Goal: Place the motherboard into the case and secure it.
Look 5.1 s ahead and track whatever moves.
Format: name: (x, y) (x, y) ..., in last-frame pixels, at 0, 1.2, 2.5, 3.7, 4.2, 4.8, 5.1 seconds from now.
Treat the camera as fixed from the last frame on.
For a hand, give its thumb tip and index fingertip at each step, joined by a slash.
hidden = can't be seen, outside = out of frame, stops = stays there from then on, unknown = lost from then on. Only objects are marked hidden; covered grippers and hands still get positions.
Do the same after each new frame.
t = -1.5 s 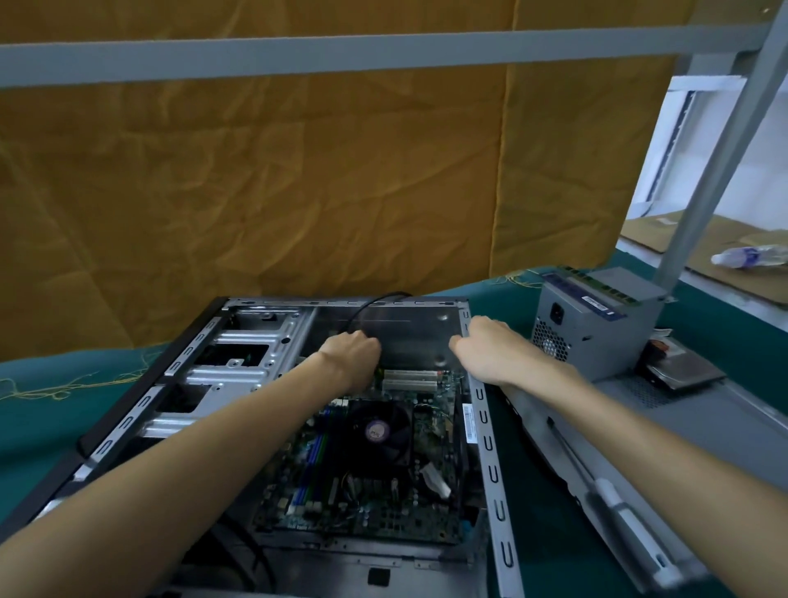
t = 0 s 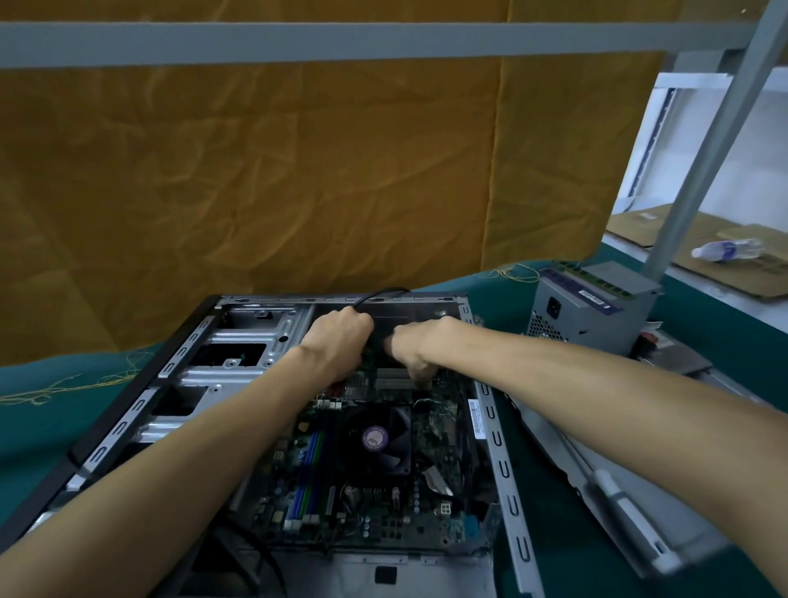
left hand: (348, 340)/(355, 336) (397, 482)/(414, 394) (405, 467)/(405, 383) (382, 494)/(396, 381) (402, 490)/(395, 389) (394, 484)/(395, 395) (394, 487)/(391, 395)
right hand: (420, 371)/(412, 360) (452, 337)/(455, 342) (453, 339)/(457, 347) (455, 345)/(461, 347) (461, 358)/(444, 391) (462, 351)/(450, 366) (463, 352)/(451, 370)

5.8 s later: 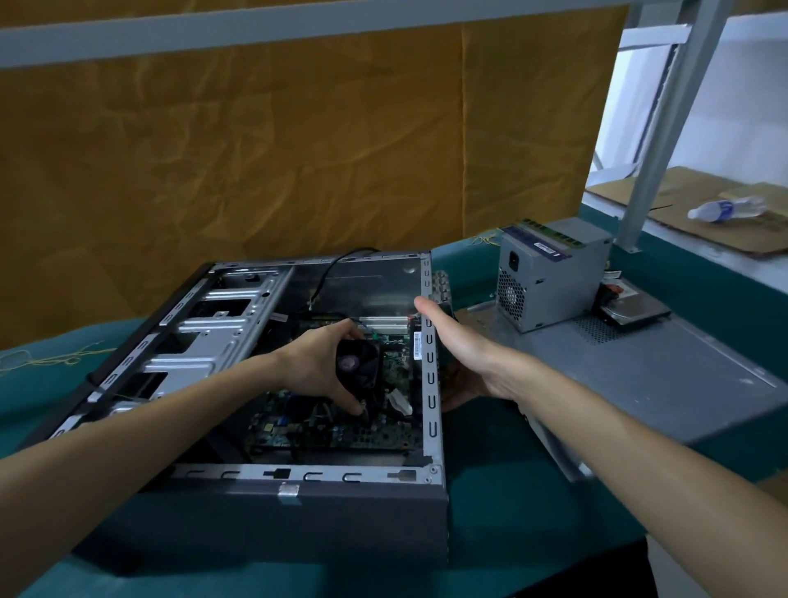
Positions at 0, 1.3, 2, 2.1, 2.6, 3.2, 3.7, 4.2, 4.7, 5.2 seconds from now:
left hand: (362, 410)/(364, 337) (370, 415)/(368, 341) (394, 372)/(353, 378) (391, 373)/(343, 370) (393, 368)/(347, 382) (393, 368)/(342, 378) (389, 360)/(339, 374) (387, 358)/(338, 378) (388, 358)/(339, 373) (392, 358)/(343, 381)
right hand: (409, 294)/(411, 322) (417, 294)/(427, 311) (423, 315)/(427, 350) (424, 314)/(431, 341) (446, 383)/(447, 406) (457, 436)/(443, 456) (457, 404)/(449, 416) (451, 369)/(446, 372) (461, 377)/(441, 368) (461, 433)/(436, 427)

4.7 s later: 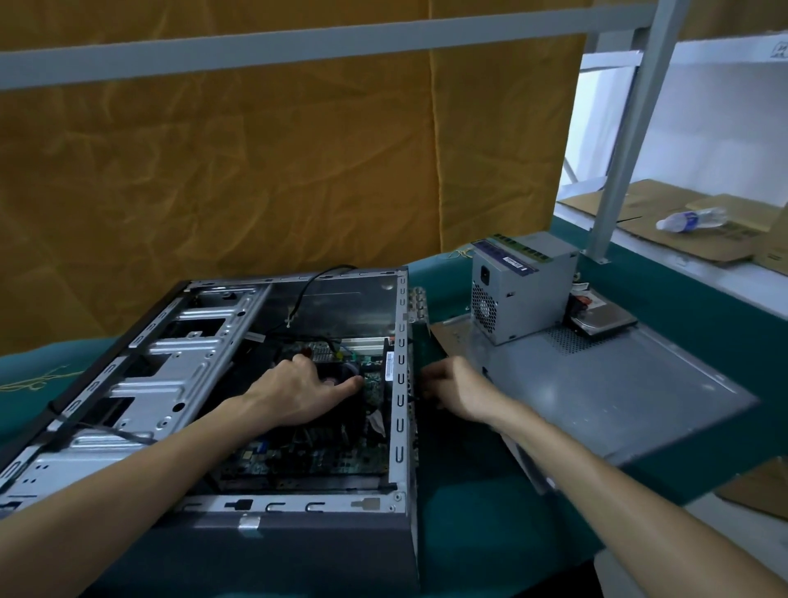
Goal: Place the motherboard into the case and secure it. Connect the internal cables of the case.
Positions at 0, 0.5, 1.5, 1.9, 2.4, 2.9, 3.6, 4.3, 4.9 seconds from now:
open desktop computer case: (240, 407) (240, 407) (246, 420) (263, 417) (273, 422) (288, 425) (281, 406) stops
green motherboard with CPU fan: (311, 417) (314, 419) (316, 436) stops
gray and white screwdriver: (522, 445) (522, 445) (522, 445) (522, 445) (522, 445) (522, 445) (552, 384) (481, 325) (416, 279)
left hand: (361, 375)/(314, 391) (366, 375)/(317, 399) (235, 348)/(258, 310) (248, 338)/(301, 287) (347, 343)/(347, 345) (368, 391)/(362, 389) (413, 299)/(417, 323) (415, 302)/(420, 321) (388, 225)/(396, 215)
right hand: (436, 391)/(417, 383) (434, 449)/(410, 443) (386, 298)/(392, 287) (414, 334)/(407, 306) (391, 329)/(410, 287) (403, 335)/(416, 334) (518, 367)/(529, 378) (479, 333)/(473, 346) (387, 220)/(390, 233)

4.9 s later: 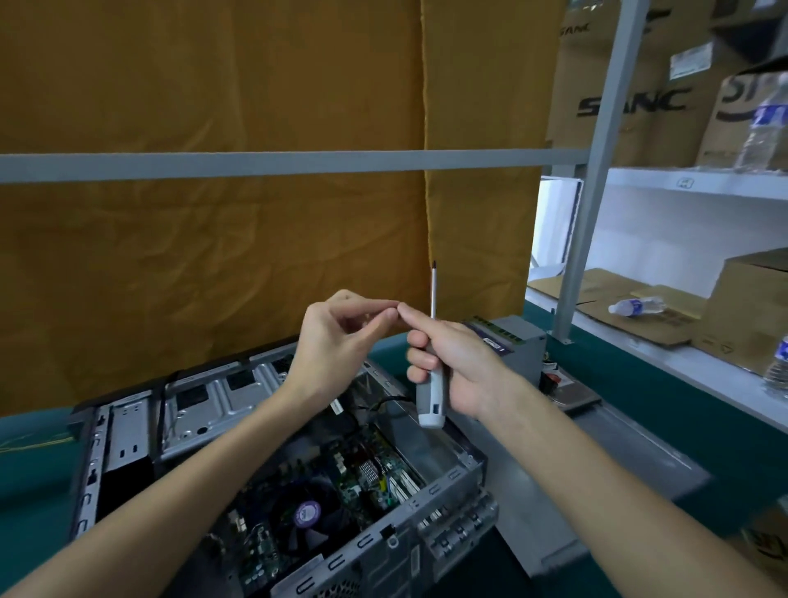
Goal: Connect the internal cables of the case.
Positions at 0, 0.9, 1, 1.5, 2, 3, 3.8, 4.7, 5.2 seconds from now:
gray and white screwdriver: (432, 367) (347, 408) (346, 408) (348, 409) (383, 402) (335, 392) (335, 404) (329, 406) (324, 416)
small screw: (398, 306) (317, 326) (315, 327) (311, 330) (306, 380) hidden hidden hidden hidden
left hand: (393, 312)/(399, 304) (315, 318)/(326, 321) (317, 316)/(327, 321) (311, 323)/(320, 324) (300, 382)/(308, 383) (351, 470)/(356, 458) (339, 464)/(356, 467) (342, 476)/(352, 458) (333, 483)/(302, 498)
right hand: (392, 308)/(393, 318) (344, 396)/(355, 397) (343, 400)/(357, 400) (342, 415)/(355, 401) (392, 394)/(392, 391) (348, 391)/(354, 377) (342, 410)/(348, 394) (332, 414)/(341, 387) (321, 404)/(341, 382)

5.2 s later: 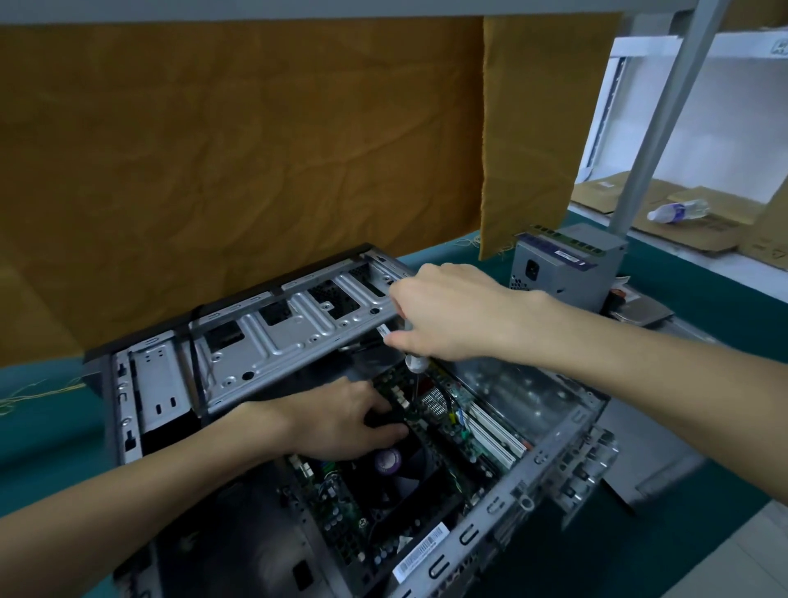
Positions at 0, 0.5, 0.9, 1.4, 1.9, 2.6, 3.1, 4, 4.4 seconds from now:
left hand: (410, 424)/(373, 440) (410, 413)/(360, 436) (400, 402)/(356, 423) (401, 403)/(359, 425) (400, 403)/(359, 424) (399, 402)/(361, 424) (398, 403)/(364, 426) (397, 406)/(359, 425) (396, 407)/(370, 429)
right hand: (388, 338)/(408, 312) (393, 335)/(405, 318) (398, 349)/(400, 317) (391, 343)/(404, 313) (390, 339)/(405, 313) (391, 327)/(407, 312) (392, 332)/(407, 317) (395, 352)/(398, 318) (393, 367)/(402, 349)

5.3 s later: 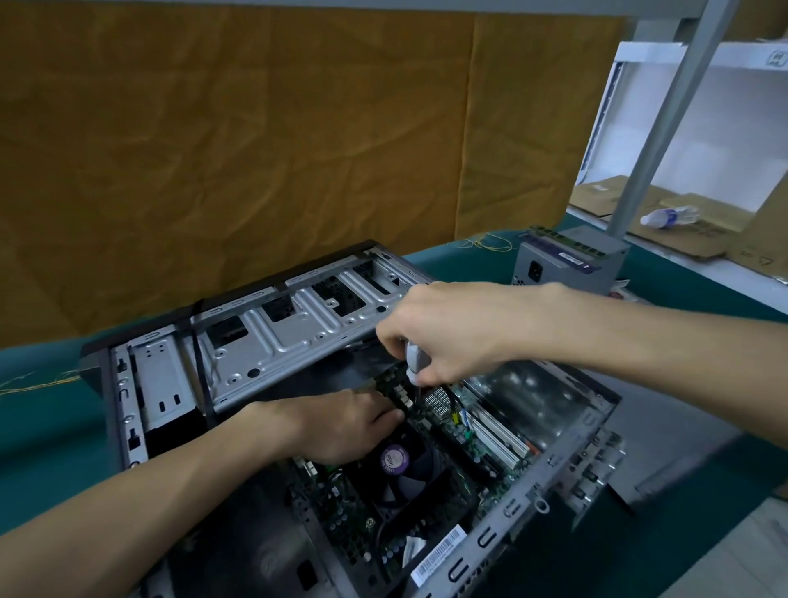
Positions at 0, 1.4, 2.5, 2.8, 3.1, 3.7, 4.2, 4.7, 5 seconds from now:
open desktop computer case: (342, 425) (342, 425) (342, 425) (342, 425) (342, 425) (347, 407) (303, 418) (297, 434) (308, 440)
gray and white screwdriver: (415, 364) (451, 277) (511, 328) (527, 276) (548, 286) (535, 340) (453, 306) (424, 301) (399, 300)
left hand: (407, 409)/(383, 431) (410, 370)/(416, 371) (464, 295)/(460, 286) (466, 282)/(469, 261) (495, 250)/(503, 236) (439, 272)/(432, 281) (323, 273)/(321, 284) (271, 289)/(269, 299) (263, 295)/(262, 306)
right hand: (406, 377)/(408, 353) (434, 279)/(461, 279) (510, 332)/(511, 342) (498, 276)/(502, 288) (489, 240)/(487, 256) (514, 352)/(536, 347) (416, 318)/(431, 289) (424, 296)/(427, 295) (417, 296)/(408, 294)

